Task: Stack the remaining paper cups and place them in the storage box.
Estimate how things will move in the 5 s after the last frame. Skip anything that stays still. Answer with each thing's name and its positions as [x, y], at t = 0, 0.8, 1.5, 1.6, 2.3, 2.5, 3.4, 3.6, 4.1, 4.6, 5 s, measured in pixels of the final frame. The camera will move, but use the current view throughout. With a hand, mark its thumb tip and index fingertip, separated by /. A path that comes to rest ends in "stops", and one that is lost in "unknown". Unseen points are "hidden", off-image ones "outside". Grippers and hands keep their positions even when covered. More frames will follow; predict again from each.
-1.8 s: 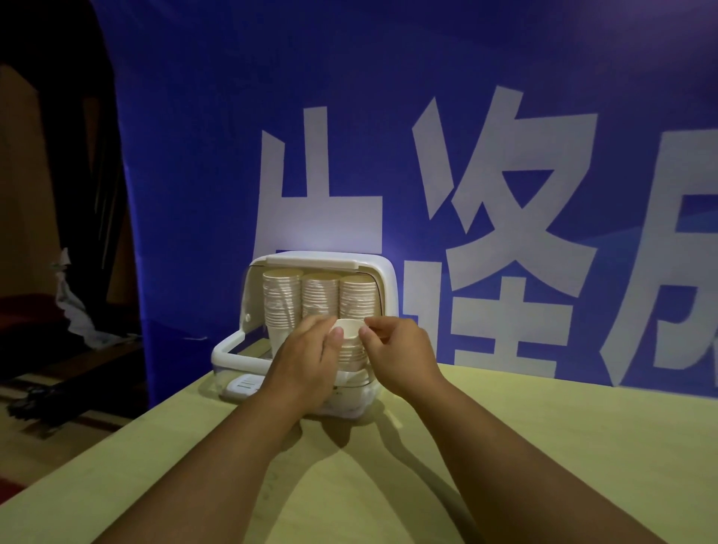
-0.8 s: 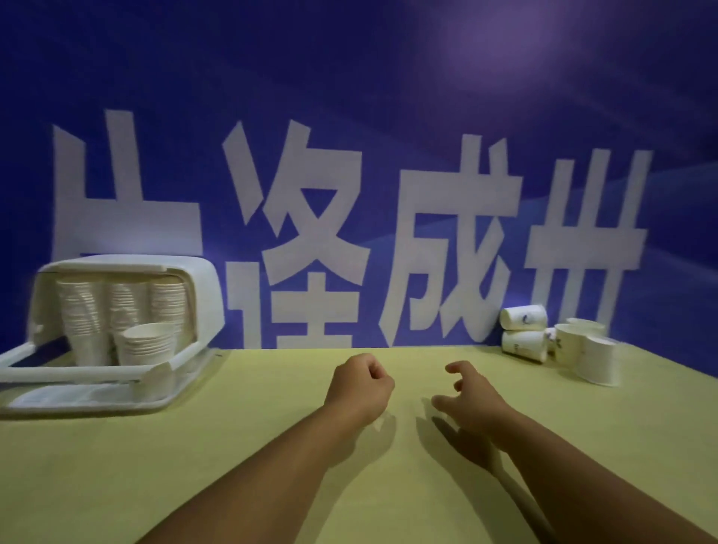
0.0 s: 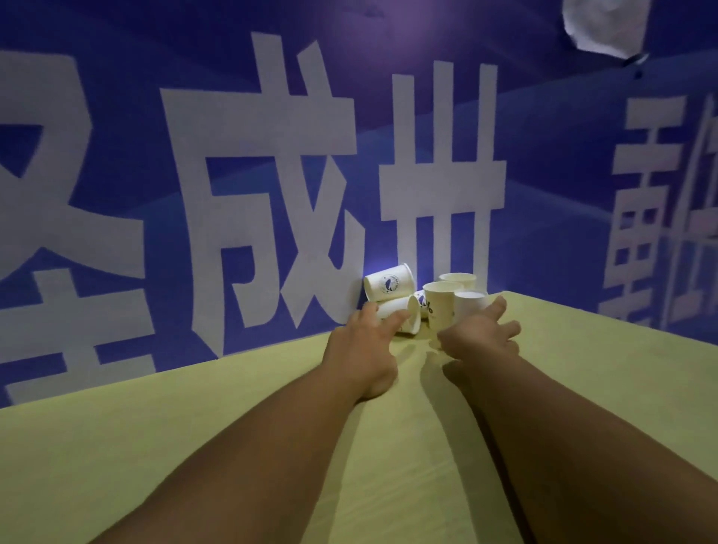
white paper cup: [402, 315] [375, 329] [131, 367] [73, 376] outside outside outside outside hidden hidden hidden
white paper cup: [469, 307] [453, 312] [214, 346] [153, 345] outside outside outside outside outside outside outside
left hand: [388, 351]/[405, 303] [388, 344]/[369, 320] [115, 382]/[71, 386] [44, 395]/outside outside outside outside outside outside outside [123, 449]/[116, 417]
right hand: [439, 339]/[503, 298] [436, 318]/[466, 287] [199, 352]/[251, 324] [138, 368]/[202, 337] outside outside outside outside outside outside [290, 394]/[306, 366]

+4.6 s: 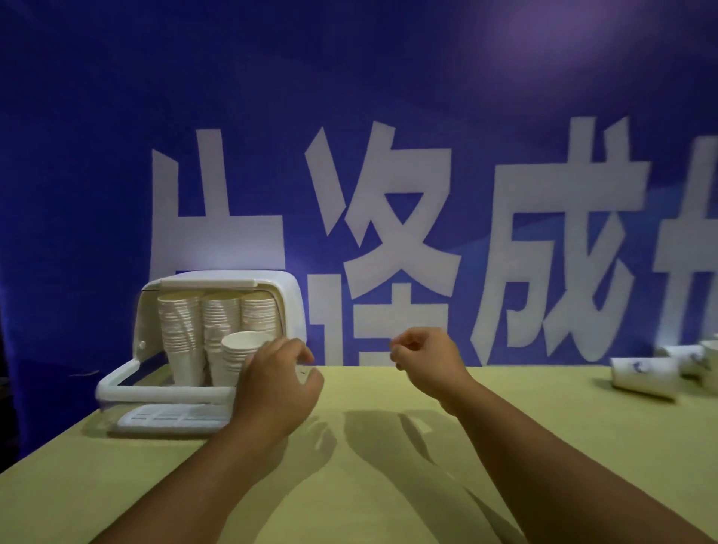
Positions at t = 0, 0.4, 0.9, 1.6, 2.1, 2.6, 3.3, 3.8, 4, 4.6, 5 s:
white paper cup: [645, 376] [645, 376] [645, 376] [639, 377] [506, 362] [337, 344] [216, 312] [243, 341] [248, 342] hidden hidden
white paper cup: [710, 365] [710, 365] [710, 365] [692, 367] [573, 354] [402, 337] [299, 307] [285, 299] [267, 301] [251, 339] [250, 340]
left hand: [316, 371]/[310, 363] [522, 419]/[512, 396] [661, 412]/[642, 355] [653, 397]/[631, 368] [524, 386]/[497, 343] [355, 370]/[329, 338] [244, 328]/[191, 288] [258, 350]/[235, 318] [266, 364]/[235, 308] [232, 332]/[233, 322] [251, 330]/[251, 338]
right hand: [393, 346]/[389, 347] [617, 415]/[620, 395] [690, 398]/outside [698, 373]/[706, 368] [577, 343]/[587, 349] [400, 324]/[416, 317] [287, 288]/[322, 275] [279, 287]/[313, 271] [260, 296]/[292, 271] [255, 327]/[267, 316] [289, 327]/[294, 325]

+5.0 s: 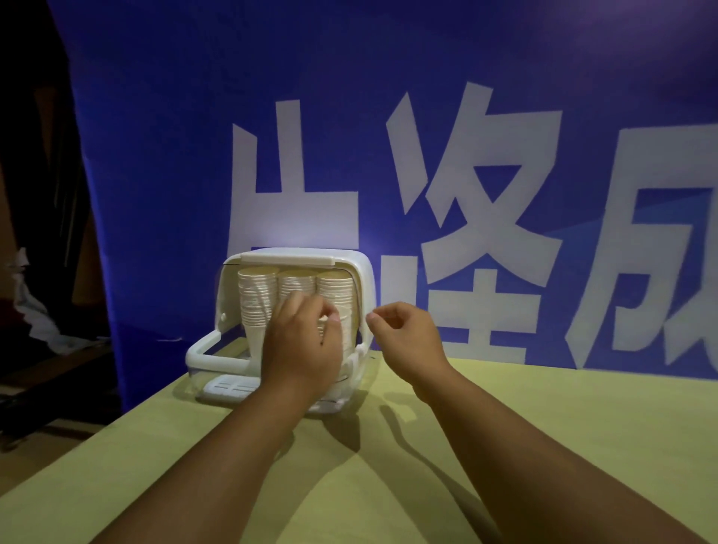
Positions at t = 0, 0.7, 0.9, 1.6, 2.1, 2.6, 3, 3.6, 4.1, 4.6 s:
white paper cup: outside outside outside outside outside [651, 382] [520, 366] [394, 338] [308, 288] [322, 300]
white paper cup: outside outside outside outside outside outside [682, 359] [457, 309] [395, 289] [385, 284]
left hand: [333, 309]/[334, 318] outside outside outside outside outside/[689, 355] [595, 386]/[543, 340] [433, 351]/[385, 298] [334, 289]/[287, 258] [340, 308]/[305, 271]
right hand: [370, 309]/[374, 307] outside outside outside outside outside [646, 352]/[687, 329] [443, 296]/[485, 270] [385, 280]/[414, 258] [374, 280]/[407, 252]

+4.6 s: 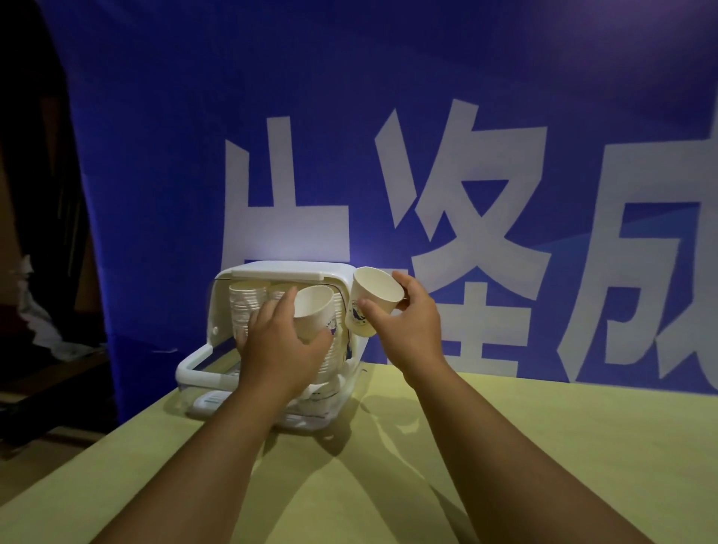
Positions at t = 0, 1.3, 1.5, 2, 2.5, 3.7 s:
white paper cup: [371, 301] [314, 327] stops
clear storage box lid: [282, 276] [282, 276] [282, 276] [288, 277] [283, 292] [260, 326]
left hand: [326, 325]/[293, 287] [322, 336]/[294, 301] [296, 320]/[300, 309] [308, 320]/[291, 261] [307, 331]/[282, 288] [287, 365]/[263, 376]
right hand: [360, 297]/[394, 268] [325, 308]/[333, 304] [324, 312]/[333, 309] [318, 319]/[330, 284] [314, 321]/[331, 292] [306, 356]/[317, 300]

